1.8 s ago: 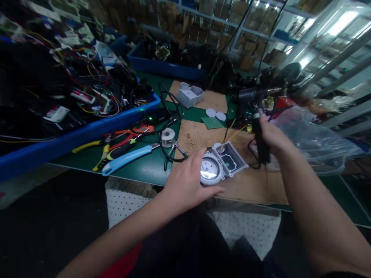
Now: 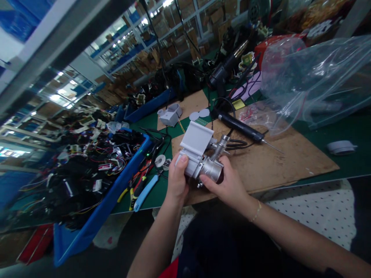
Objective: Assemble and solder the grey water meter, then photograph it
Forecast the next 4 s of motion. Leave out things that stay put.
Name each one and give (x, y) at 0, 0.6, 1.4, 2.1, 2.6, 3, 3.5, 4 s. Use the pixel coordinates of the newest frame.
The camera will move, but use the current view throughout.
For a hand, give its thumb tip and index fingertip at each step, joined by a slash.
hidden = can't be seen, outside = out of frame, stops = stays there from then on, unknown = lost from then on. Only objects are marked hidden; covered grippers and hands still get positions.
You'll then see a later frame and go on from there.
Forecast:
grey water meter: (200, 153) (200, 157) (199, 156) (196, 158) (195, 157) (198, 164) (204, 167) (199, 169)
left hand: (184, 154)/(191, 152) (182, 157)/(190, 153) (182, 158)/(191, 148) (183, 168)/(189, 157) (186, 166)/(187, 160) (202, 181)/(186, 153) (210, 187)/(186, 161) (214, 198)/(181, 163)
right hand: (200, 177)/(211, 164) (201, 181)/(210, 164) (202, 181)/(213, 166) (200, 184)/(209, 166) (197, 179)/(205, 163) (202, 186)/(205, 173) (216, 142)/(214, 139) (203, 142)/(199, 143)

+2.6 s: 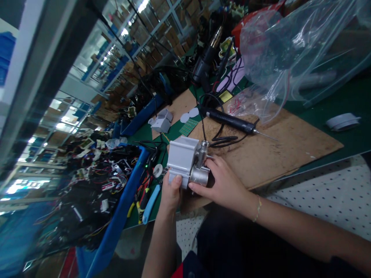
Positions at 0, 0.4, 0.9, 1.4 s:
grey water meter: (187, 163) (192, 169) (196, 172) (191, 175)
left hand: (178, 174)/(181, 166) (197, 187)/(177, 161) (205, 192)/(178, 169) (212, 202)/(173, 171)
right hand: (191, 186)/(199, 166) (200, 190)/(202, 175) (199, 145)/(198, 142) (190, 147)/(187, 148)

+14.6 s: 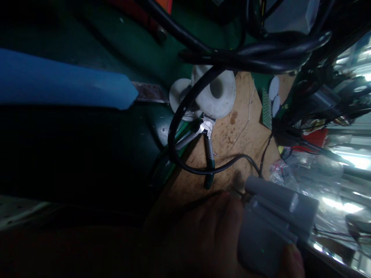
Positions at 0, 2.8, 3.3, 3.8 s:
grey water meter: (275, 225) (274, 249) (269, 244) (273, 246)
left hand: (237, 223)/(238, 198) outside/(269, 217) outside/(255, 209) outside/(265, 218)

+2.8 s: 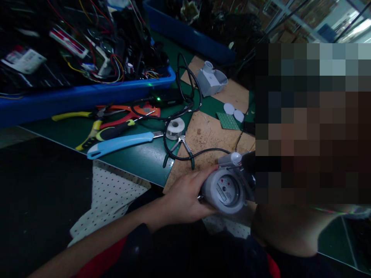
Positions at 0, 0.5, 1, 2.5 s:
left hand: (221, 209)/(220, 168) (223, 211)/(217, 169) (225, 219)/(222, 171) (224, 217)/(218, 170)

